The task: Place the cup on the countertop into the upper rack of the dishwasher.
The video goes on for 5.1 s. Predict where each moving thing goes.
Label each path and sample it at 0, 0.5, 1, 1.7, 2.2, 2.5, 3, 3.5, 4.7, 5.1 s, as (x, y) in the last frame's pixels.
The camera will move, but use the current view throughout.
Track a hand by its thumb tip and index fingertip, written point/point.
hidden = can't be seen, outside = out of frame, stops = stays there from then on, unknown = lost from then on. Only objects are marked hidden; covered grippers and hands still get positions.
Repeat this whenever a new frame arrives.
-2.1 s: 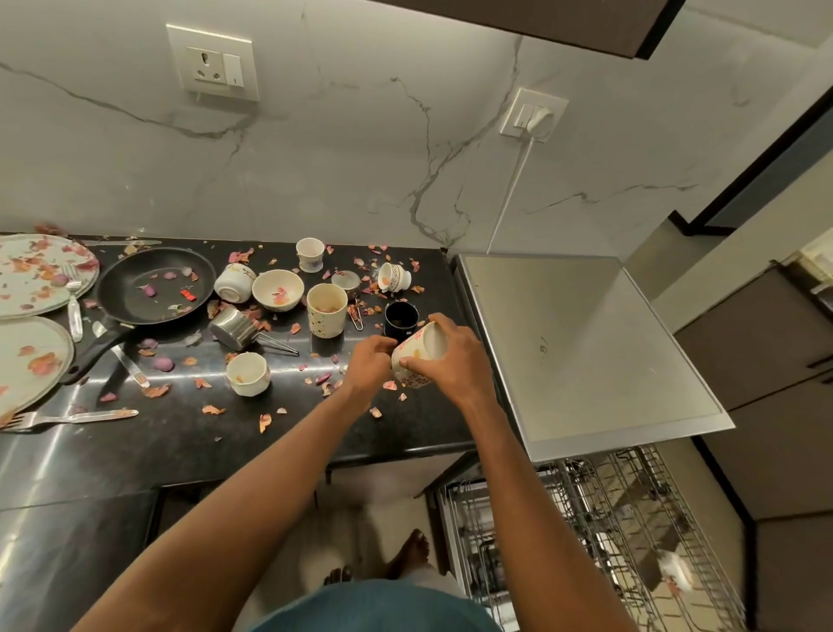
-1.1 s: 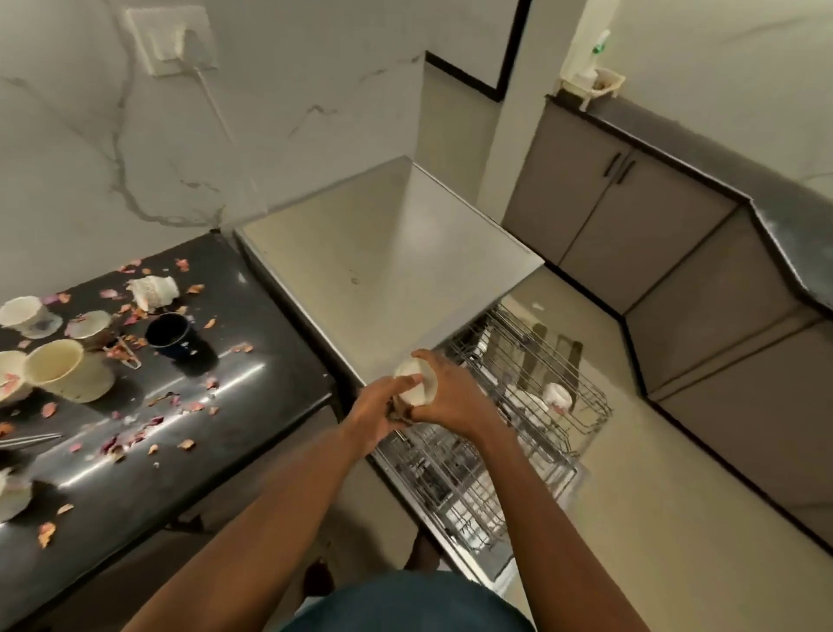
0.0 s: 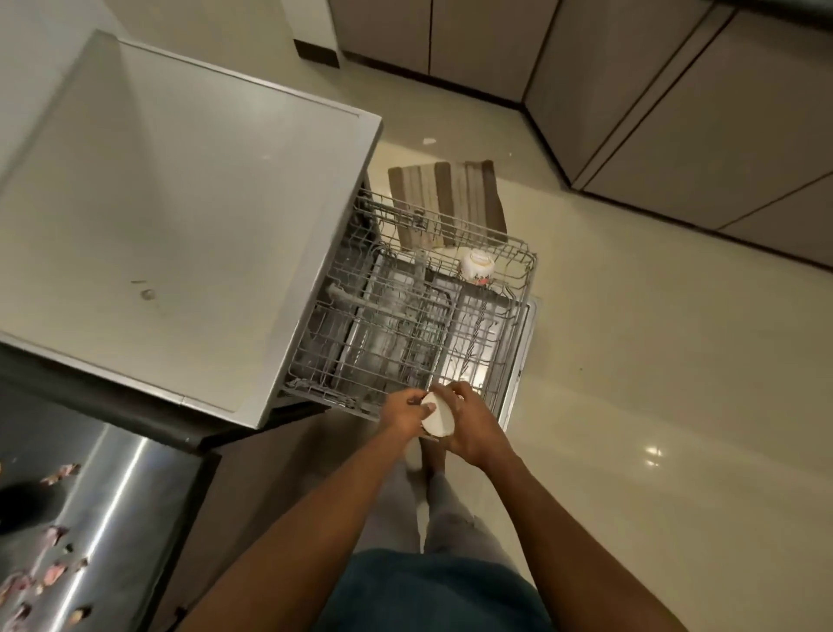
white cup with red floral pattern: (437, 413) (429, 413) (429, 397) (432, 407) (432, 406) (432, 406) (432, 406) hidden hidden hidden
left hand: (435, 411)/(430, 400) (423, 408)/(425, 397) (431, 403)/(429, 403) (424, 408)/(425, 401) (411, 403)/(406, 397) (394, 404)/(393, 399) (318, 462)/(320, 465) (186, 556)/(196, 541) outside outside
right hand: (423, 439)/(431, 386) (437, 435)/(427, 384) (445, 429)/(427, 388) (447, 429)/(440, 370) (466, 388)/(454, 371) (426, 389)/(430, 388) (352, 425)/(360, 423) (212, 508)/(227, 499) outside outside

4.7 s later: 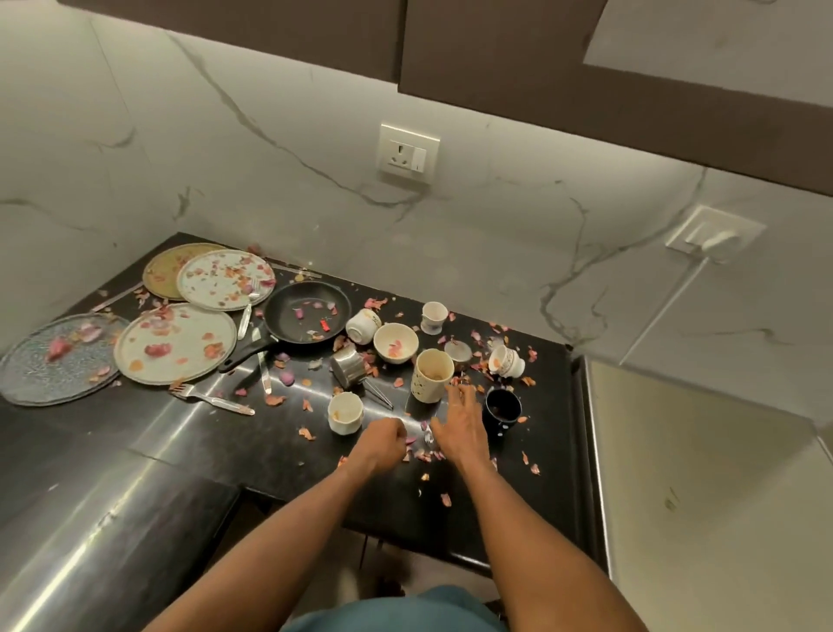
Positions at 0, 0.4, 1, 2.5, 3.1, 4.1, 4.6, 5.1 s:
cream mug with dark dots: (432, 375) (431, 373) (426, 353) (439, 379) (462, 497) outside outside outside
left hand: (400, 440)/(405, 442) (405, 415)/(412, 416) (424, 380)/(421, 387) (458, 404)/(435, 367) (465, 476)/(461, 479) outside outside outside
right hand: (432, 420)/(448, 385) (431, 385)/(423, 372) (438, 345)/(440, 356) (463, 358)/(451, 393) (466, 484)/(460, 496) outside outside outside

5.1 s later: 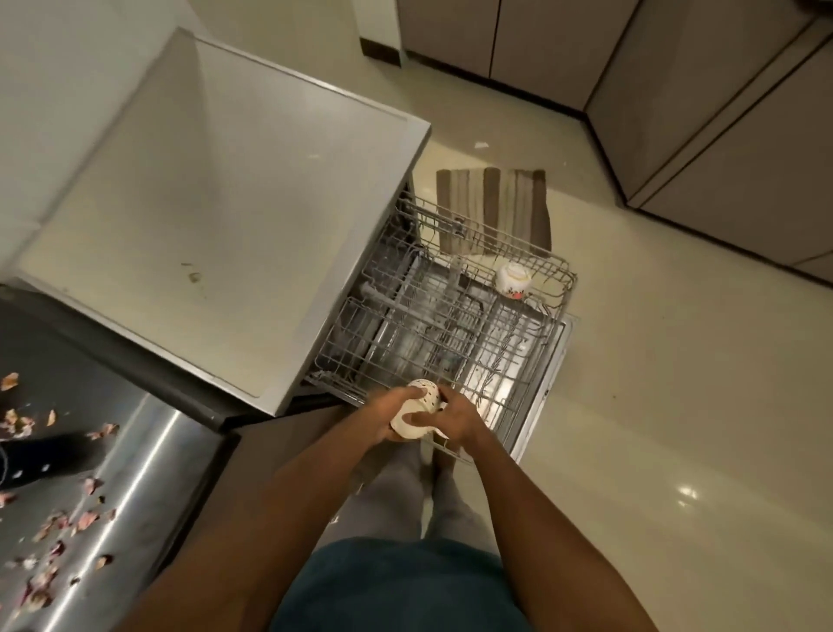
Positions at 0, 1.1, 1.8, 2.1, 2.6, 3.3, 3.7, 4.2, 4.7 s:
left hand: (426, 397)/(421, 404) (427, 390)/(413, 395) (423, 379)/(402, 393) (415, 379)/(399, 390) (402, 377)/(392, 388) (292, 446)/(296, 458) (183, 547)/(196, 548) outside outside
right hand: (406, 420)/(424, 393) (427, 398)/(432, 398) (428, 396)/(433, 396) (445, 393)/(443, 386) (450, 392)/(443, 394) (358, 433)/(354, 437) (246, 510)/(255, 513) outside outside

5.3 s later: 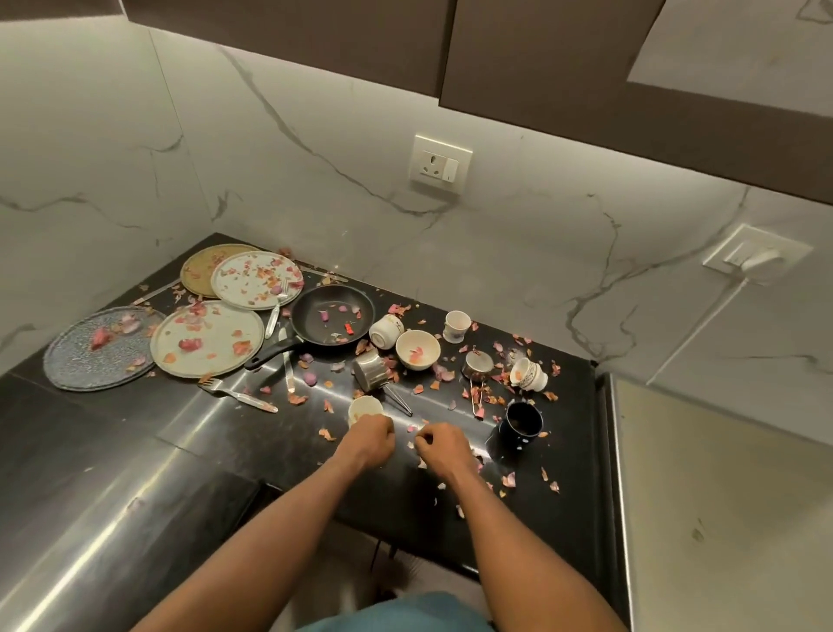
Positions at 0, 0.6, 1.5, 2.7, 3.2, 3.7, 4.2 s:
dark blue mug: (519, 425) (532, 421) (476, 358) (512, 403) (515, 546) outside outside
left hand: (388, 433)/(389, 444) (443, 418)/(445, 428) (472, 345)/(472, 367) (517, 387)/(516, 388) (516, 544)/(516, 534) outside outside
right hand: (421, 443)/(420, 456) (492, 414)/(495, 399) (480, 332)/(484, 356) (495, 423)/(515, 385) (494, 588)/(521, 531) outside outside

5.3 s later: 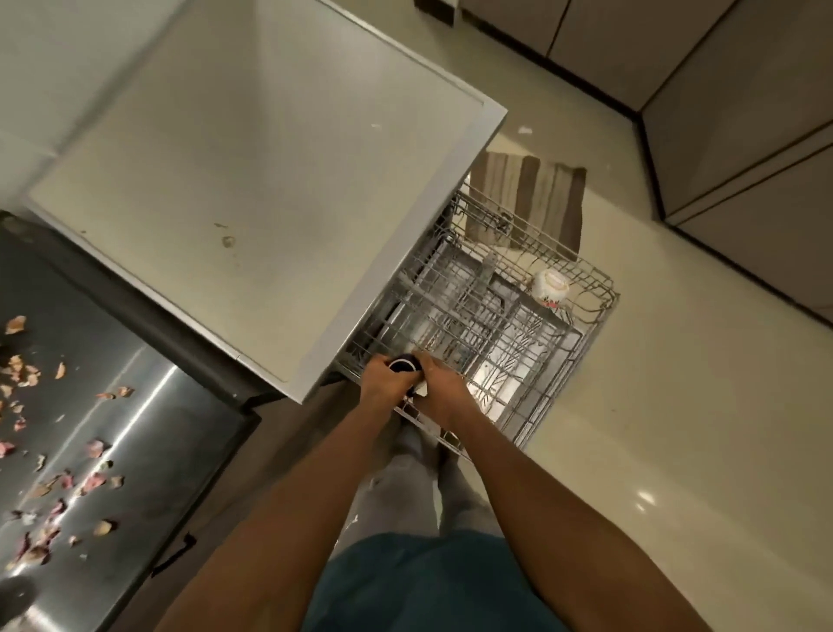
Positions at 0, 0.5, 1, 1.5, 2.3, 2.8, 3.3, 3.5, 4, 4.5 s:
left hand: (422, 377)/(396, 366) (414, 363)/(384, 351) (407, 372)/(388, 360) (407, 373)/(388, 351) (399, 383)/(383, 372) (349, 441)/(334, 425) (208, 571)/(200, 557) outside/(139, 629) outside outside
right hand: (411, 397)/(414, 350) (402, 373)/(405, 361) (403, 372)/(405, 362) (405, 381)/(404, 373) (456, 398)/(448, 388) (394, 423)/(392, 419) (235, 529)/(237, 518) (175, 589)/(183, 580) outside outside

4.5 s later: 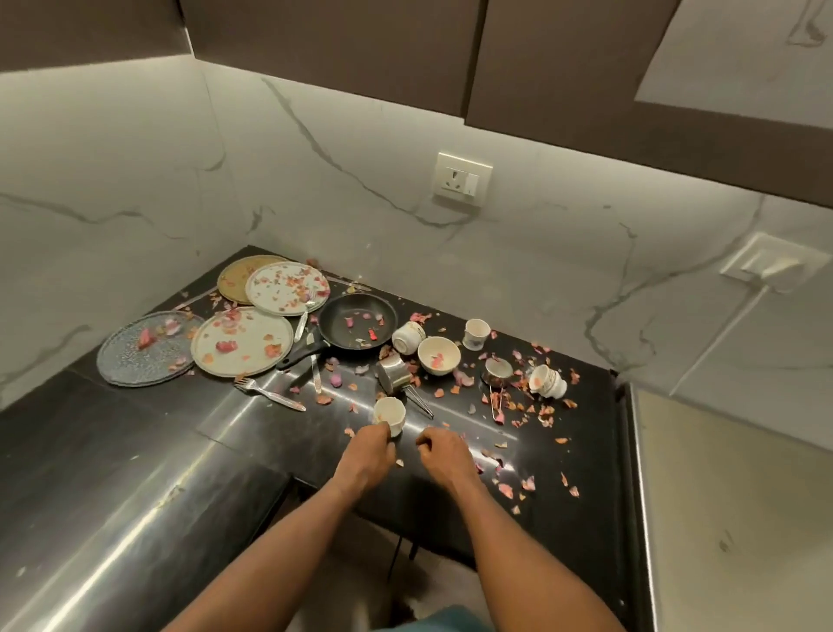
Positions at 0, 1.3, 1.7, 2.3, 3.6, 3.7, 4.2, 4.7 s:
small white faceted cup: (389, 416) (395, 412) (418, 401) (435, 389) (446, 429) (453, 442) (499, 591) outside
left hand: (391, 443)/(388, 441) (417, 416)/(393, 405) (439, 397)/(413, 394) (447, 388)/(425, 387) (452, 419)/(445, 434) (459, 432)/(449, 446) (504, 586)/(494, 593) outside
right hand: (425, 447)/(417, 453) (417, 435)/(407, 419) (436, 399)/(424, 413) (441, 372)/(432, 386) (426, 448)/(446, 410) (431, 462)/(452, 425) (467, 623)/(502, 581) outside

